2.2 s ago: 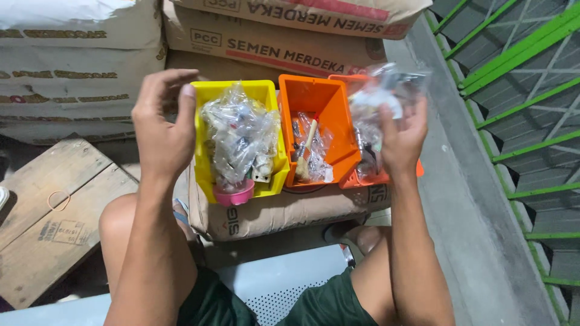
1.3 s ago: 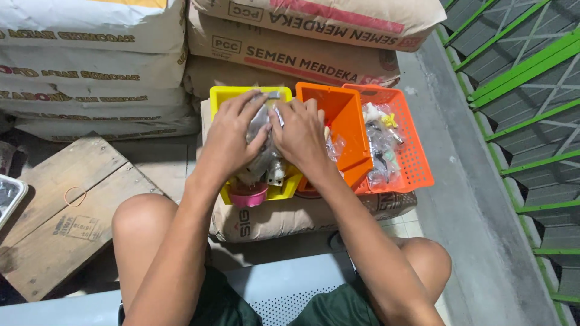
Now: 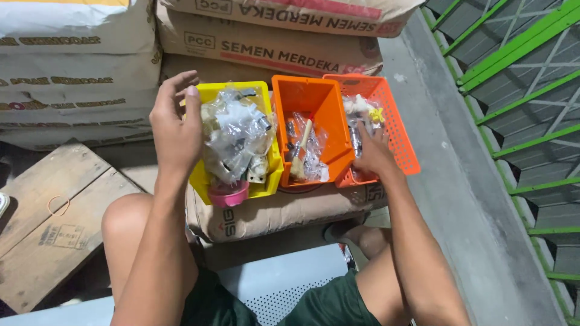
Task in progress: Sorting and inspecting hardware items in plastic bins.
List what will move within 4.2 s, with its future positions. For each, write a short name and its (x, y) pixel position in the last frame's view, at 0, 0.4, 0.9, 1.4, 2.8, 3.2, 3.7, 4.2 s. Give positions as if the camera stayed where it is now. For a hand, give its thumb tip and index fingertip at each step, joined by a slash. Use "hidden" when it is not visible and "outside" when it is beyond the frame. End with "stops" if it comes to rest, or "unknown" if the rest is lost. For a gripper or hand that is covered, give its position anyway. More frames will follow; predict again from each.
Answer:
paintbrush with red-tipped handle: (301, 151) (301, 151) (301, 151) (309, 124) (308, 110) (273, 86) (184, 96) (207, 103)
bunch of bagged metal faucets: (359, 131) (365, 134) (378, 136) (381, 135) (371, 112) (324, 118) (306, 122) (308, 129)
bunch of bagged white, yellow and green taps: (364, 109) (364, 109) (364, 109) (364, 109) (364, 109) (364, 109) (364, 109) (377, 100)
left hand: (189, 89)/(194, 74) (257, 117)/(270, 108) (187, 90)/(202, 81) (318, 146)/(323, 140) (316, 104)/(313, 120) (275, 79)/(293, 83) (174, 78)/(199, 84) (202, 87)/(221, 95)
right hand: (353, 165)/(360, 121) (353, 150)/(356, 126) (383, 140)/(391, 121) (396, 131)/(405, 114) (391, 126)/(390, 99) (323, 116)/(328, 94) (301, 131)/(301, 99) (377, 90)/(388, 74)

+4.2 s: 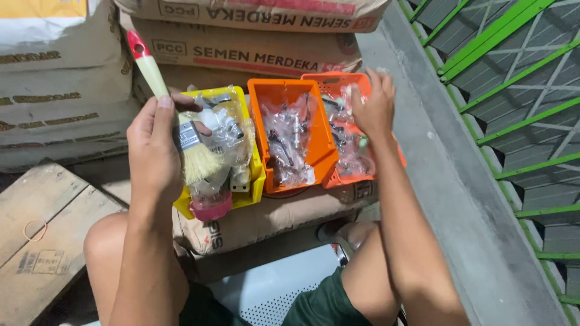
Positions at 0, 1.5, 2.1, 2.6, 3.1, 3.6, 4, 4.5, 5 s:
paintbrush with red-tipped handle: (174, 113) (189, 113) (199, 111) (195, 112) (189, 111) (205, 111) (206, 111) (195, 109) (191, 108)
bunch of bagged white, yellow and green taps: (355, 98) (332, 112) (341, 108) (360, 108) (372, 120) (353, 133) (336, 131) (345, 131) (367, 91)
left hand: (167, 97)/(190, 104) (180, 102)/(201, 104) (190, 102)/(210, 104) (186, 101)/(207, 103) (177, 99)/(199, 100) (193, 100)/(212, 105) (196, 100)/(214, 106) (185, 98)/(206, 104) (185, 96)/(206, 104)
right hand: (356, 86)/(366, 69) (314, 131)/(325, 99) (329, 119)/(342, 97) (362, 103)/(363, 95) (382, 112)/(373, 108) (351, 126)/(347, 120) (318, 140)/(326, 108) (333, 135)/(333, 132) (374, 83)/(367, 81)

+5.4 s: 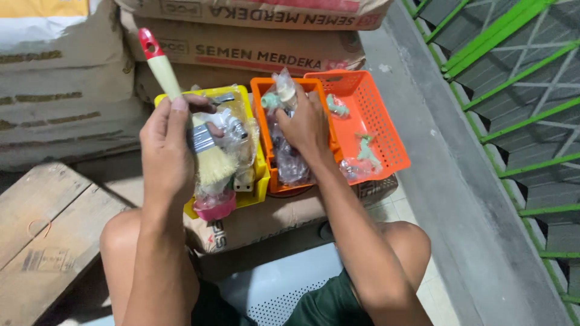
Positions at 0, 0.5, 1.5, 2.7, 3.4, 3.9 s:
paintbrush with red-tipped handle: (188, 112) (190, 112) (177, 109) (348, 141) (344, 125) (344, 140)
bunch of bagged white, yellow and green taps: (283, 101) (284, 109) (297, 117) stops
bagged green plastic tap: (367, 152) (367, 152) (355, 144) (363, 139) (413, 133) (402, 135)
slim black and silver packaged tool: (352, 168) (352, 168) (346, 173) (353, 148) (397, 128) (406, 118)
left hand: (182, 100)/(204, 105) (182, 98)/(206, 102) (163, 92)/(188, 92) (353, 139)/(348, 139) (352, 140)/(347, 113) (360, 167)/(359, 164)
right hand: (281, 110)/(294, 80) (277, 128)/(297, 85) (340, 168)/(343, 146) (339, 150)/(347, 139) (390, 121)/(401, 125) (408, 110)/(406, 114)

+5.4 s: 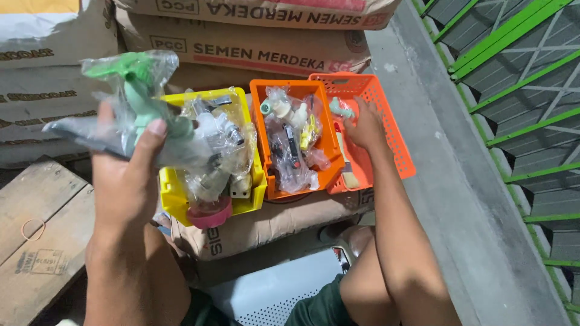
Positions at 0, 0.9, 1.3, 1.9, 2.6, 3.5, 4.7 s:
bagged green plastic tap: (140, 95) (226, 126) (246, 109) (287, 87) (264, 81) (298, 108) (323, 110)
slim black and silver packaged tool: (104, 138) (222, 156) (239, 150) (270, 129) (254, 122) (271, 142) (188, 106)
bagged green plastic tap: (342, 110) (354, 97) (306, 159) (300, 171) (297, 170) (297, 116) (297, 116)
left hand: (159, 124)/(146, 110) (207, 163)/(228, 115) (220, 147)/(247, 96) (265, 124)/(291, 71) (244, 119)/(256, 63) (257, 154)/(285, 95) (205, 110)/(171, 84)
right hand: (346, 117)/(356, 97) (360, 108)/(364, 99) (319, 161)/(315, 147) (308, 182)/(312, 153) (312, 179)/(308, 158) (335, 121)/(337, 73) (344, 106)/(332, 101)

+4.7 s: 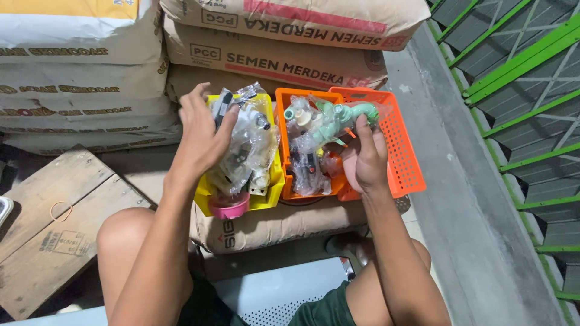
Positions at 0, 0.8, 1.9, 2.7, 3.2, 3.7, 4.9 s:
bagged green plastic tap: (343, 120) (351, 124) (311, 83) (262, 131) (269, 124) stops
slim black and silver packaged tool: (222, 107) (205, 96) (200, 95) stops
bagged green plastic tap: (324, 109) (324, 109) (324, 109) (324, 109) (324, 109) (324, 109) (334, 124)
left hand: (237, 112)/(209, 86) (215, 107)/(197, 94) (256, 132)/(246, 107) (258, 131)/(244, 106) (232, 103)/(216, 72) (212, 109)/(171, 81) (266, 131)/(252, 100)
right hand: (362, 117)/(352, 112) (362, 121)/(361, 115) (323, 91)/(340, 65) (259, 148)/(262, 122) (258, 154)/(258, 121) (359, 138)/(367, 121) (333, 153)/(338, 121)

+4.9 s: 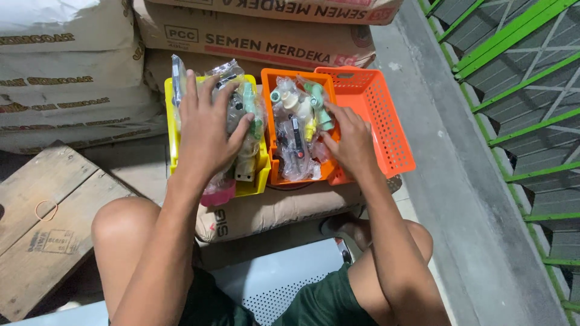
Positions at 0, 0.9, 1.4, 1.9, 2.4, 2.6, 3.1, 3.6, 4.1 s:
bagged green plastic tap: (319, 104) (332, 94) (310, 130) (311, 138) (312, 138) (309, 155) (296, 149) stops
left hand: (251, 116)/(234, 83) (231, 95)/(237, 79) (285, 137)/(292, 114) (280, 136)/(291, 117) (273, 124)/(288, 112) (296, 153)/(309, 137) (300, 156)/(302, 143) (296, 157)/(300, 143) (293, 157)/(297, 141)
right hand: (322, 135)/(326, 102) (364, 109)/(362, 98) (347, 130)/(339, 109) (343, 153)/(360, 129) (355, 138)/(351, 119) (338, 148)/(328, 128) (324, 145)/(327, 129) (327, 149)/(325, 150) (323, 149)/(321, 138)

